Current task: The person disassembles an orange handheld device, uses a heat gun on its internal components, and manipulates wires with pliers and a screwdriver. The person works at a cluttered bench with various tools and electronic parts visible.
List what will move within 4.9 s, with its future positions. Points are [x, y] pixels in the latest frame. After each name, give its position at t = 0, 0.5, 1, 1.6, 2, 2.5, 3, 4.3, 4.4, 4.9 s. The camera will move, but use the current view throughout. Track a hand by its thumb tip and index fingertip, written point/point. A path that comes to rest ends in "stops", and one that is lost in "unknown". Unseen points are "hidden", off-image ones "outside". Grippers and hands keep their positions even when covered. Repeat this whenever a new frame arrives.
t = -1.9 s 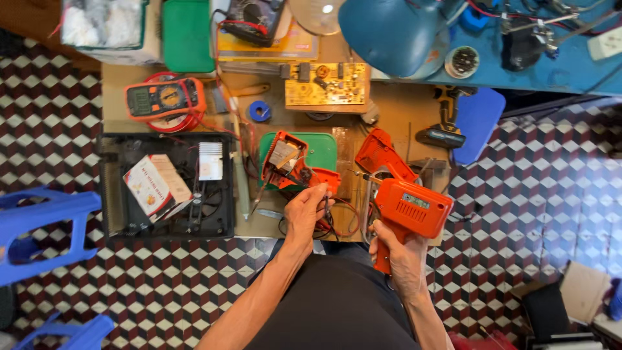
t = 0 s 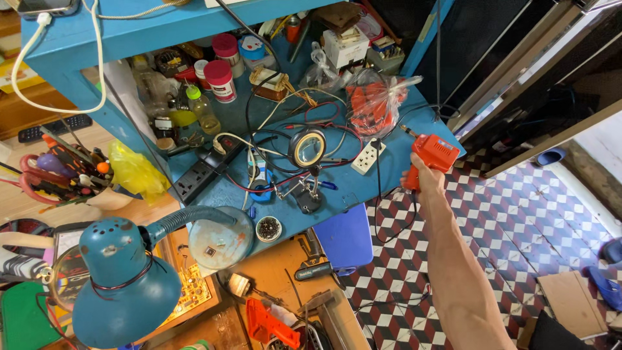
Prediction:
orange soldering gun: [431, 156] [442, 157] [411, 150] [411, 150] [411, 150] [411, 150] [411, 150] [411, 150] [411, 150] hidden
red-handled scissors: [41, 181] [41, 181] [41, 181] [41, 181] [41, 181] [41, 181] [51, 186] outside outside outside
right hand: [415, 158]/[416, 162] [416, 157]/[414, 165] [293, 318]/[296, 301] outside outside outside outside outside outside outside

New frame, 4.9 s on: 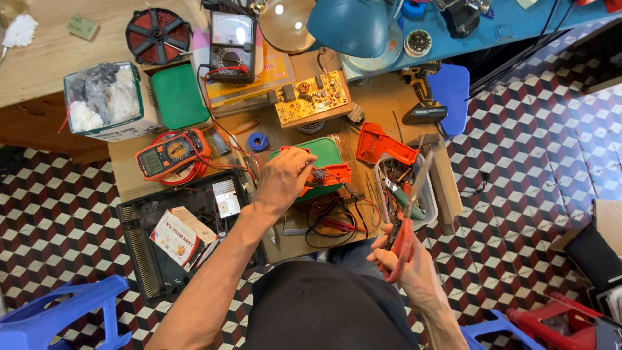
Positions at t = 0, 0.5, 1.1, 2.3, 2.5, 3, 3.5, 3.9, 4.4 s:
red-handled scissors: [406, 224] [383, 222] [368, 210] [355, 228] [350, 225] stops
left hand: [310, 165]/[311, 159] [319, 162]/[317, 161] [309, 152]/[309, 148] [320, 171]/[318, 158] stops
right hand: [380, 249]/[385, 229] [366, 225]/[366, 227] [357, 215]/[360, 224] [349, 233]/[355, 250] [343, 229]/[349, 247] [339, 227]/[345, 245] [341, 231]/[349, 247] [344, 231]/[346, 245] [342, 229]/[342, 244]

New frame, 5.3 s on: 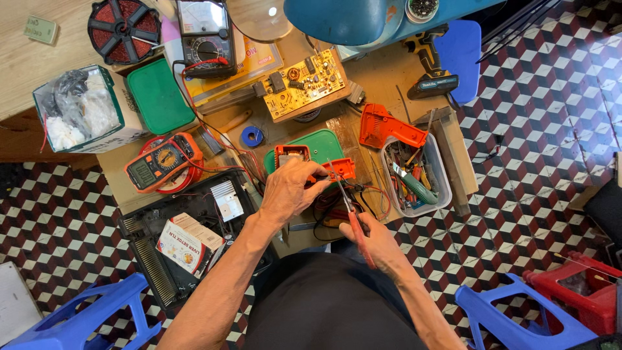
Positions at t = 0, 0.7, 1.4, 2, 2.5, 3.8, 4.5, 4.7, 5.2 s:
red-handled scissors: [352, 216] [347, 208] [348, 209] [343, 204] [342, 204] [391, 171] [404, 160] [415, 162] [408, 161]
left hand: [328, 185]/[321, 175] [327, 185]/[322, 175] [326, 185]/[320, 175] [326, 185]/[320, 175] [325, 185]/[320, 175] [331, 173]/[328, 162] [340, 172]/[335, 169] [339, 172]/[332, 168] [340, 171]/[339, 166]
right hand: [342, 226]/[352, 229] [341, 216]/[339, 224] [338, 222]/[352, 218] [331, 218]/[349, 214] [332, 217]/[345, 217] [367, 179]/[374, 172] [371, 166]/[380, 160] [379, 168]/[390, 162] [377, 171]/[385, 168]

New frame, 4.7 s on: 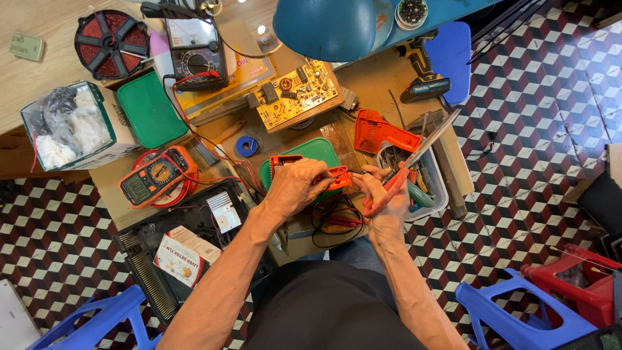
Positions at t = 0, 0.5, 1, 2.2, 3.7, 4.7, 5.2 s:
red-handled scissors: [404, 169] [398, 168] [380, 216] [332, 209] [330, 210] [471, 264] [480, 284]
opened orange device with exposed transformer: [309, 177] [307, 177] [305, 176] [299, 176] [297, 177] [274, 182] [274, 182]
left hand: [330, 182]/[322, 178] [330, 181]/[330, 176] [327, 180]/[324, 177] [322, 184]/[324, 178] [319, 186]/[322, 179] [381, 205]/[386, 193] [418, 260]/[410, 251]
right hand: [369, 177]/[380, 169] [367, 179]/[376, 175] [364, 223]/[367, 214] [321, 221]/[334, 235] [321, 223]/[340, 231] [451, 260]/[449, 265] [465, 282]/[460, 290]

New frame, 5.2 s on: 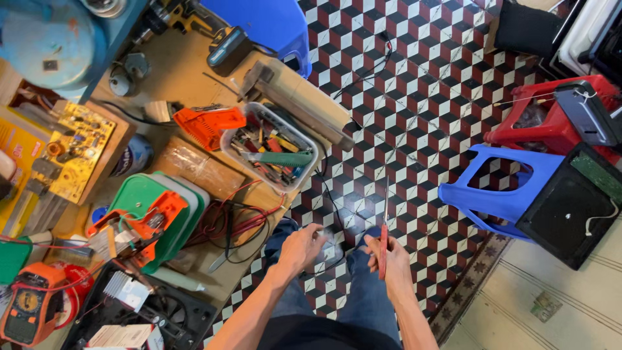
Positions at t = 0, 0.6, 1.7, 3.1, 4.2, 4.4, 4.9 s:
red-handled scissors: [385, 231] [378, 223] [442, 204] hidden outside outside outside
black power cord: [328, 185] [319, 165] [369, 162] [380, 191] [326, 169] [300, 123] [346, 151]
left hand: [324, 233]/[318, 226] [321, 186]/[315, 185] [375, 204]/[385, 204] [327, 147]/[338, 124] [249, 273]/[277, 251] [176, 303]/[198, 269] [136, 318]/[127, 313]
right hand: [366, 238]/[369, 246] [368, 232]/[372, 242] [417, 218]/[413, 213] [505, 288]/[517, 281] outside outside outside

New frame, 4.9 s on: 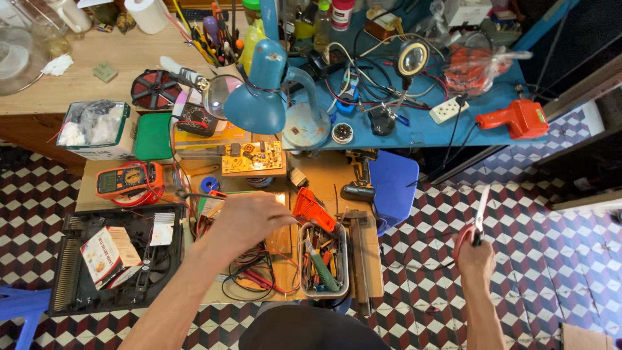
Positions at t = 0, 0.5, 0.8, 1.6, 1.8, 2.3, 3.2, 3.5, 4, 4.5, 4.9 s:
red-handled scissors: [476, 229] [316, 173] [318, 172] [329, 166] [327, 166] [339, 190] [312, 226] stops
black power cord: [389, 258] [300, 202] [314, 239] [303, 177] [303, 176] [289, 197] [277, 192] [276, 192] [277, 189] [286, 187] [285, 188]
left hand: [292, 223]/[283, 218] [315, 256]/[312, 252] [300, 257]/[303, 246] [283, 159]/[288, 160] [288, 165]/[297, 167] [280, 168]/[287, 174] [273, 171]/[286, 167] [276, 169]/[284, 169] [274, 163]/[280, 164] [280, 160]/[280, 147] [277, 159]/[274, 151]
right hand: [465, 229]/[469, 240] [303, 191]/[310, 190] [304, 192]/[312, 184] [312, 182]/[314, 183] [310, 181]/[311, 180] [327, 202]/[341, 209] [286, 162]/[287, 156] [285, 155]/[284, 155] [286, 156]/[282, 163] stops

